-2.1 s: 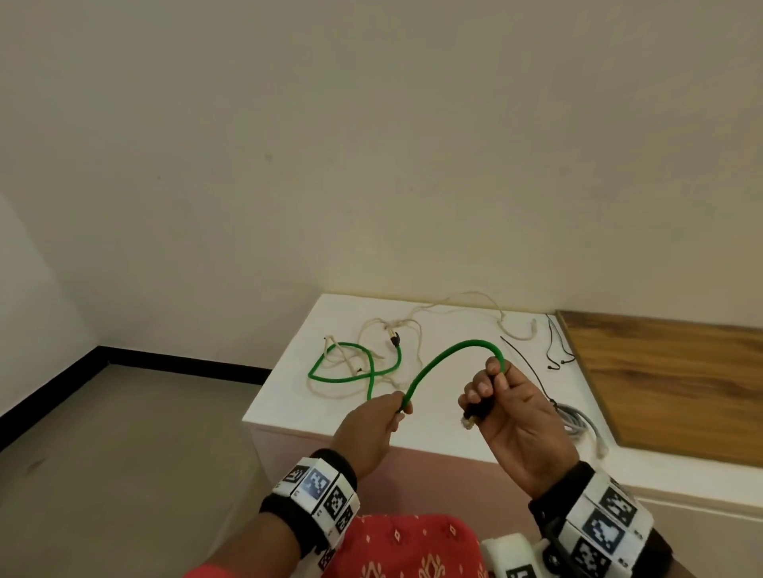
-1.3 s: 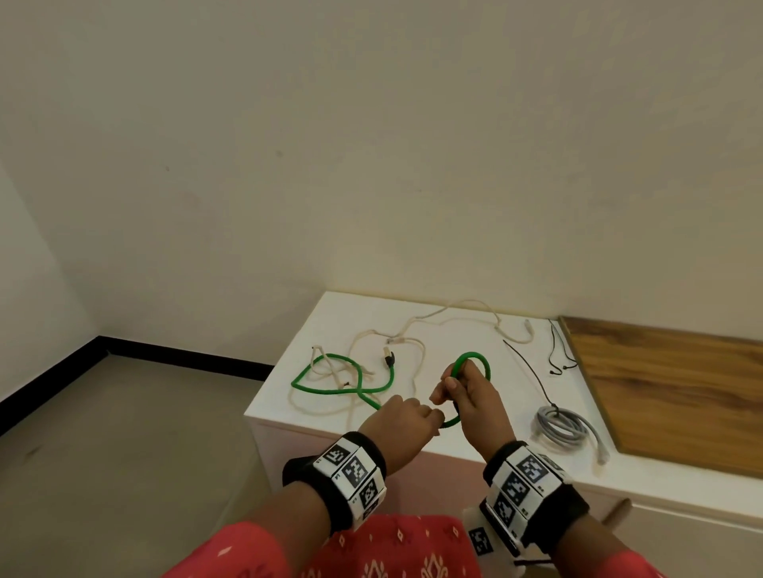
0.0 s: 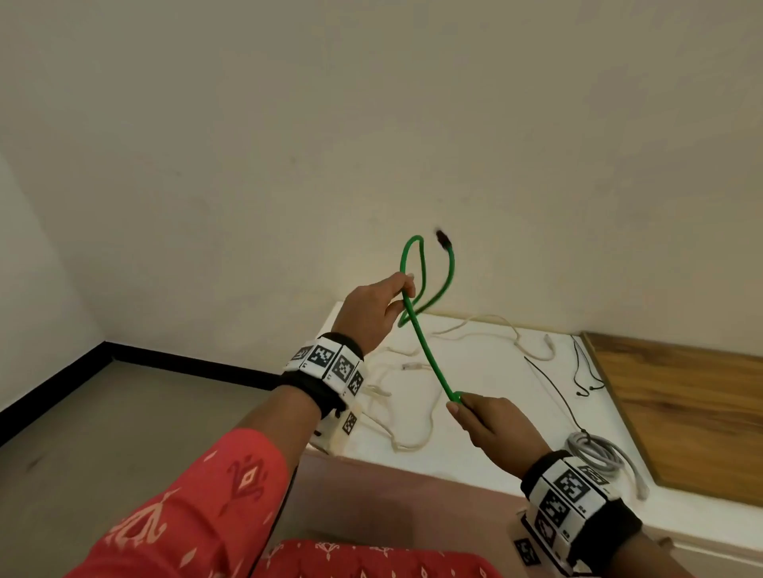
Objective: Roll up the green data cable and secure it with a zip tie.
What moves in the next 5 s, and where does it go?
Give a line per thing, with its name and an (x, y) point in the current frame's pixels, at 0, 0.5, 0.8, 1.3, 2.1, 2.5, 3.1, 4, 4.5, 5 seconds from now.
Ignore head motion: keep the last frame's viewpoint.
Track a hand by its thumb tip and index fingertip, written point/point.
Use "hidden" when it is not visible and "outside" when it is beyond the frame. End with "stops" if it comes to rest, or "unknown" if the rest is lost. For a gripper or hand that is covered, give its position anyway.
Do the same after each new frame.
green data cable: (417, 324) (387, 335) (426, 377) (461, 433) (499, 418) (514, 455) (489, 452) (485, 474) (511, 441) (508, 457)
left hand: (403, 300)/(409, 293) (346, 277)/(337, 274) (346, 340)/(337, 337) (364, 385)/(368, 386) (404, 457)/(416, 434) (432, 501)/(463, 480) (470, 524)/(458, 501) (427, 441)/(428, 453) (423, 462)/(438, 454) (452, 509)/(461, 497)
right hand: (446, 402)/(472, 428) (441, 386)/(457, 429) (474, 387)/(479, 424) (497, 431)/(498, 455) (534, 399)/(506, 397) (551, 430)/(522, 421) (457, 468)/(461, 475) (493, 433)/(498, 483) (537, 406)/(527, 420) (540, 442)/(504, 427)

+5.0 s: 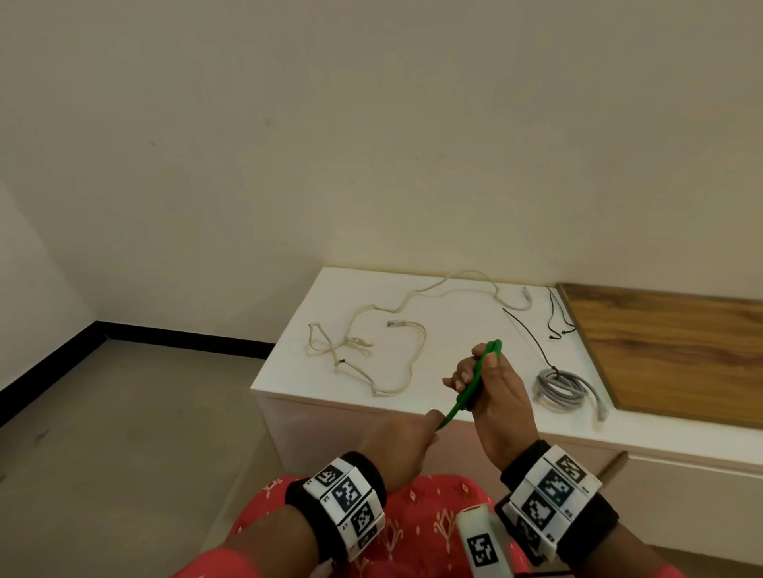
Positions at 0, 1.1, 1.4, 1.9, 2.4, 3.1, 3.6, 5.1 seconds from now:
green data cable: (475, 381) (451, 410) (435, 398) (466, 397) (477, 369) (464, 385) (453, 441) (436, 423)
left hand: (428, 432)/(436, 423) (432, 415)/(414, 417) (428, 384)/(419, 386) (407, 386)/(410, 389) (425, 429)/(434, 404) (449, 445)/(454, 437) (464, 441)/(443, 399) (430, 399)/(427, 394)
right hand: (494, 357)/(469, 354) (437, 404)/(450, 431) (430, 399)/(441, 431) (470, 351)/(465, 392) (512, 337)/(492, 352) (439, 371)/(445, 385) (427, 391)/(435, 445) (439, 389)/(430, 402)

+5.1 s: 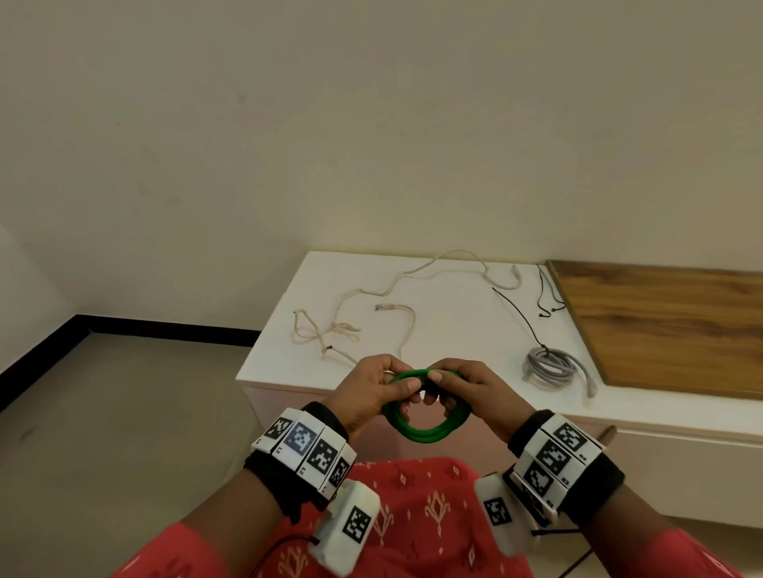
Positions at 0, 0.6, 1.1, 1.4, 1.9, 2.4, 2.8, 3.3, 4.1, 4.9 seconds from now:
green data cable: (426, 406) (440, 355) (439, 340) (434, 340) (423, 338) (416, 354) (423, 356) (420, 353) (426, 367) (416, 366)
black zip tie: (541, 291) (541, 291) (541, 291) (538, 287) (504, 286) (459, 406) (434, 424) (420, 424) (440, 422) (428, 435)
left hand: (418, 383)/(416, 378) (429, 336)/(430, 334) (429, 325)/(432, 324) (424, 325)/(428, 324) (412, 322)/(414, 321) (404, 336)/(405, 334) (414, 341)/(412, 338) (411, 343)/(407, 335) (418, 358)/(415, 348) (406, 359)/(403, 342)
right hand: (428, 372)/(419, 385) (529, 331)/(526, 333) (557, 315)/(546, 308) (547, 312)/(547, 312) (492, 289)/(488, 289) (435, 354)/(437, 356) (427, 364)/(431, 374) (415, 371)/(419, 382) (431, 388)/(437, 396) (404, 390)/(400, 372)

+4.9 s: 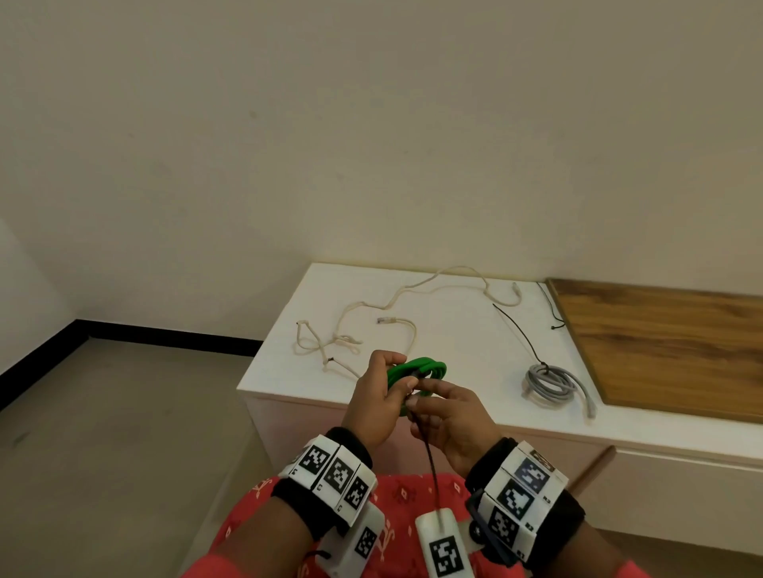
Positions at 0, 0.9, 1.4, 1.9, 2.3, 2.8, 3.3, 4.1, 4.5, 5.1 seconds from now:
green data cable: (417, 381) (416, 391) (418, 399) (411, 404) (405, 398) (416, 400) (421, 403) (424, 406) (430, 415) (445, 419)
black zip tie: (428, 450) (445, 449) (458, 437) (443, 440) (445, 380) (434, 417) (439, 418) (438, 415) (447, 412) (455, 389)
left hand: (408, 373)/(404, 356) (408, 382)/(411, 369) (413, 383)/(419, 371) (407, 382)/(409, 371) (393, 374)/(401, 366) (403, 375)/(415, 363) (413, 378)/(426, 365) (421, 381)/(435, 367) (429, 397)/(445, 379) (442, 398)/(454, 376)
right hand: (405, 404)/(402, 387) (417, 396)/(415, 392) (437, 400)/(425, 394) (429, 414)/(417, 400) (444, 370)/(436, 369) (431, 392)/(435, 405) (436, 393)/(435, 401) (435, 385)/(447, 399) (439, 388)/(444, 380) (459, 362)/(461, 374)

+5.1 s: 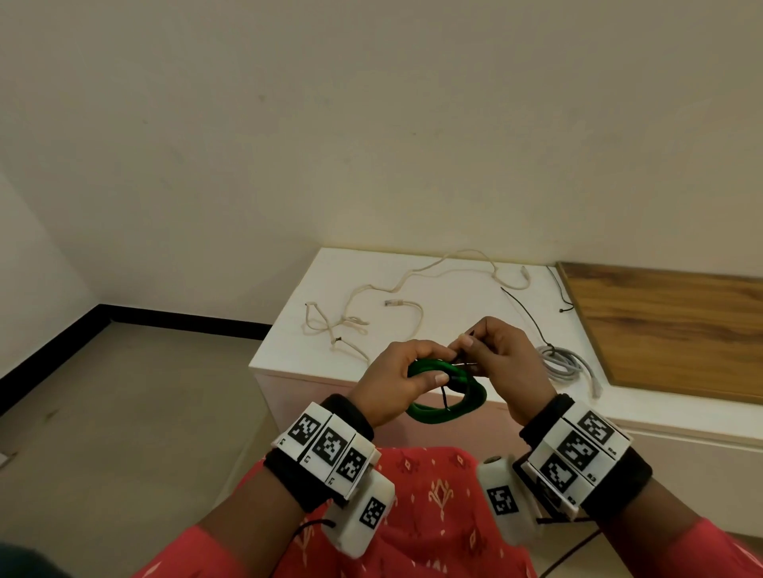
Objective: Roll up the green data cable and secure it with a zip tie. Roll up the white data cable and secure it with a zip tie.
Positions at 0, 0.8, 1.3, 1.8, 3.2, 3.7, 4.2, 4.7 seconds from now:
green data cable: (445, 391) (436, 407) (434, 414) (439, 421) (428, 399) (477, 362) (483, 359) (483, 359)
black zip tie: (455, 364) (465, 331) (473, 323) (468, 320) (438, 318) (474, 302) stops
left hand: (442, 371)/(454, 351) (428, 379)/(443, 365) (426, 377)/(446, 372) (434, 372)/(456, 375) (419, 369)/(426, 359) (425, 344)/(423, 328) (412, 347)/(414, 337) (408, 336)/(409, 328)
right hand: (459, 337)/(461, 348) (444, 355)/(448, 363) (445, 344)/(453, 352) (440, 344)/(453, 355) (444, 361)/(442, 356) (494, 352)/(490, 342) (499, 339)/(506, 335) (530, 287)/(519, 281)

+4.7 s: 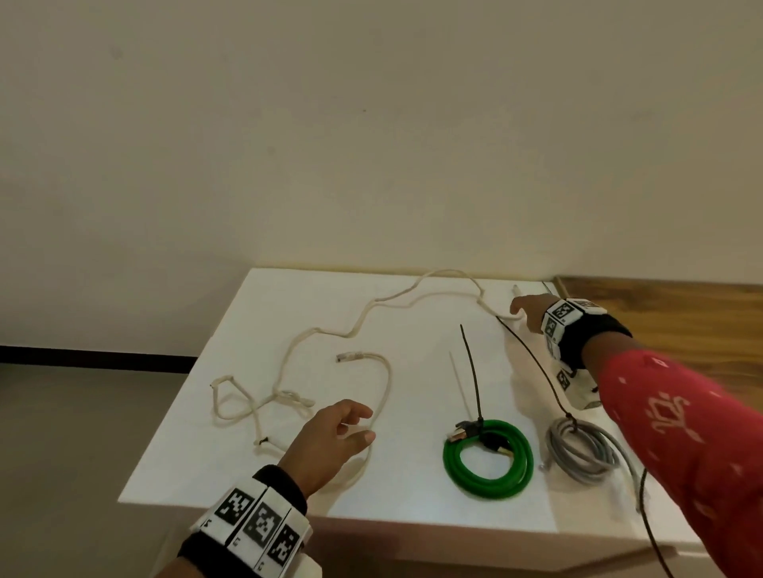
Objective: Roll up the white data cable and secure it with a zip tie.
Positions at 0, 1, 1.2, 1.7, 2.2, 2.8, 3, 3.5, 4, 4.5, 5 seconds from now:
white data cable: (318, 331) (314, 327) (311, 322) (246, 429) (231, 564) (442, 529) (413, 519) (412, 473) (445, 511) (466, 477) (391, 526)
left hand: (372, 427)/(373, 410) (381, 446)/(379, 422) (378, 429)/(378, 407) (368, 470)/(370, 386) outside outside outside outside outside outside outside
right hand: (532, 321)/(514, 309) (507, 256)/(506, 257) (504, 205)/(487, 207) (431, 514)/(426, 523) (620, 497)/outside outside outside outside (626, 542)/(593, 564) outside outside

